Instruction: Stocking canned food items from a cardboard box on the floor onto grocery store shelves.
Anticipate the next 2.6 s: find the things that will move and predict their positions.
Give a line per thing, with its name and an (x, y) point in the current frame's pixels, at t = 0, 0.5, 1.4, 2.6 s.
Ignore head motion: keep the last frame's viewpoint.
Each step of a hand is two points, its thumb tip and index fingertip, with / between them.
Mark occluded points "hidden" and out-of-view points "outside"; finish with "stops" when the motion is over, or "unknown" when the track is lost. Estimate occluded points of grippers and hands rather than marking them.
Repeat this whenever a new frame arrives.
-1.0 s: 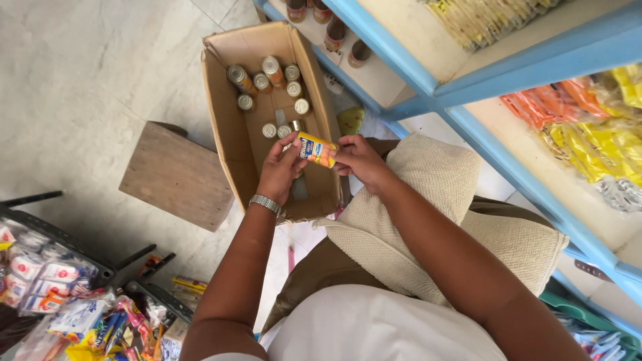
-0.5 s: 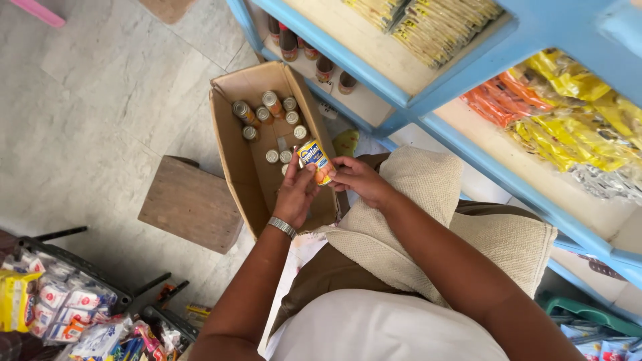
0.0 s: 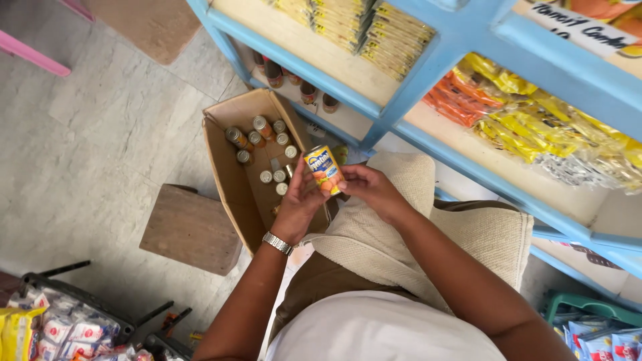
yellow Argentina meat loaf can: (325, 170) (427, 170) (569, 196) outside
left hand: (325, 194)/(303, 157) (417, 198)/(409, 154) (536, 229)/(561, 169) outside
right hand: (342, 185)/(337, 171) (430, 198)/(429, 173) (540, 231)/(566, 198) outside

